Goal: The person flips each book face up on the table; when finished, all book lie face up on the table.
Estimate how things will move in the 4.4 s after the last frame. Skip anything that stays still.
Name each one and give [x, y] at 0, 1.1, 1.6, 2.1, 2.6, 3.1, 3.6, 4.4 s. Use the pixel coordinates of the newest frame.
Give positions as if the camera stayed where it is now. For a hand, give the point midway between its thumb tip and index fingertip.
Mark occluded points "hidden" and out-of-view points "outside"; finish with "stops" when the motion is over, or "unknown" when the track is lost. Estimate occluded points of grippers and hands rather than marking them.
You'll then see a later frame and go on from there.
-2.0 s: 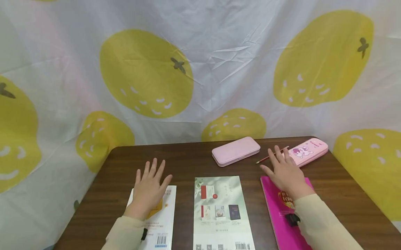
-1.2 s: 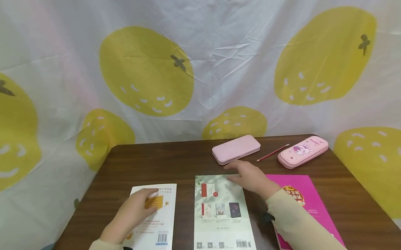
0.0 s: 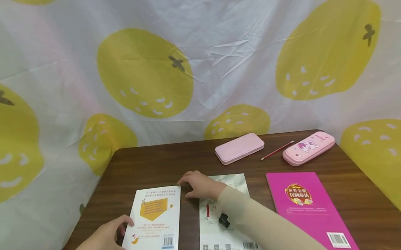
white children's book with orange bear cover: [154, 217] [153, 217] [152, 213] [153, 202] [148, 187] [151, 182] [153, 191] [159, 202]
left hand: [138, 232] [138, 234] [138, 233] [133, 230] [126, 207] [123, 196] [128, 202] [136, 214]
right hand: [185, 186] [179, 188] [182, 184] [184, 177] [185, 163] [186, 160] [185, 168] [185, 180]

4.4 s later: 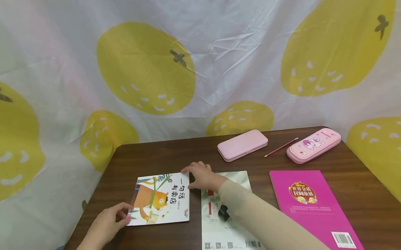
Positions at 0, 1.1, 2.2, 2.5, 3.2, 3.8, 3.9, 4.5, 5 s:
left hand: [139, 210] [145, 185] [144, 187] [142, 191] [138, 202] [135, 215] [136, 215] [134, 223] [147, 208]
right hand: [187, 177] [188, 201] [192, 200] [193, 194] [193, 181] [190, 176] [190, 176] [183, 175] [194, 174]

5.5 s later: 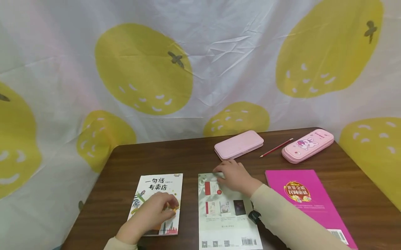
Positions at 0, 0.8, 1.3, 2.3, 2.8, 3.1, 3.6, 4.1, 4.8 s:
white magazine with pale green back: [226, 208] [226, 208] [226, 208] [226, 207] [225, 207] [222, 206] [219, 199] [216, 180] [216, 175]
left hand: [180, 205] [203, 221] [206, 230] [206, 233] [204, 236] [203, 236] [196, 226] [185, 205] [180, 196]
right hand: [216, 173] [240, 174] [244, 176] [242, 174] [243, 174] [243, 174] [245, 167] [248, 158] [248, 151]

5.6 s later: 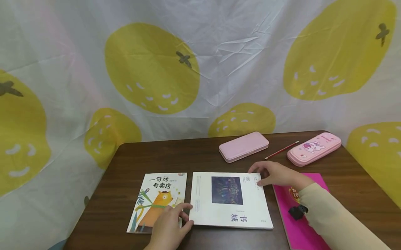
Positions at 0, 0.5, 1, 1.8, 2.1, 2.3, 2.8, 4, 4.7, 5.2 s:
left hand: [195, 209] [198, 216] [200, 220] [200, 188] [200, 188] [200, 188] [198, 195] [197, 216] [205, 228] [210, 222]
right hand: [252, 175] [251, 176] [254, 181] [261, 207] [262, 210] [263, 208] [263, 196] [254, 177] [245, 170] [251, 169]

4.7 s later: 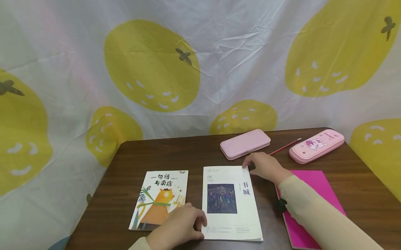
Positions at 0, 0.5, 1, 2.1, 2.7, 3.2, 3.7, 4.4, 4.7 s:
magenta fairy tale book: [312, 206] [312, 206] [312, 206] [312, 206] [313, 207] [314, 205] [313, 195] [307, 182] [306, 188]
left hand: [206, 226] [211, 220] [254, 218] [293, 233] [289, 233] [284, 229] [280, 217] [271, 201] [270, 194]
right hand: [247, 168] [252, 167] [290, 170] [317, 175] [319, 174] [324, 173] [331, 166] [330, 156] [327, 165]

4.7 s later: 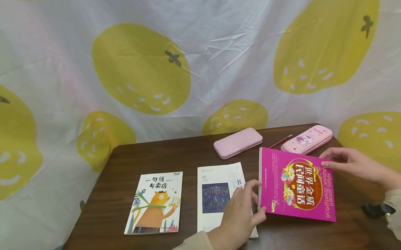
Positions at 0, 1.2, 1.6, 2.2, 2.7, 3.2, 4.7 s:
magenta fairy tale book: [296, 183] [301, 197] [302, 198] [304, 199] [304, 199] [303, 199] [301, 201]
left hand: [262, 191] [271, 208] [272, 212] [261, 180] [260, 181] [260, 181] [269, 212]
right hand: [316, 160] [312, 174] [313, 176] [326, 192] [330, 199] [330, 202] [319, 179]

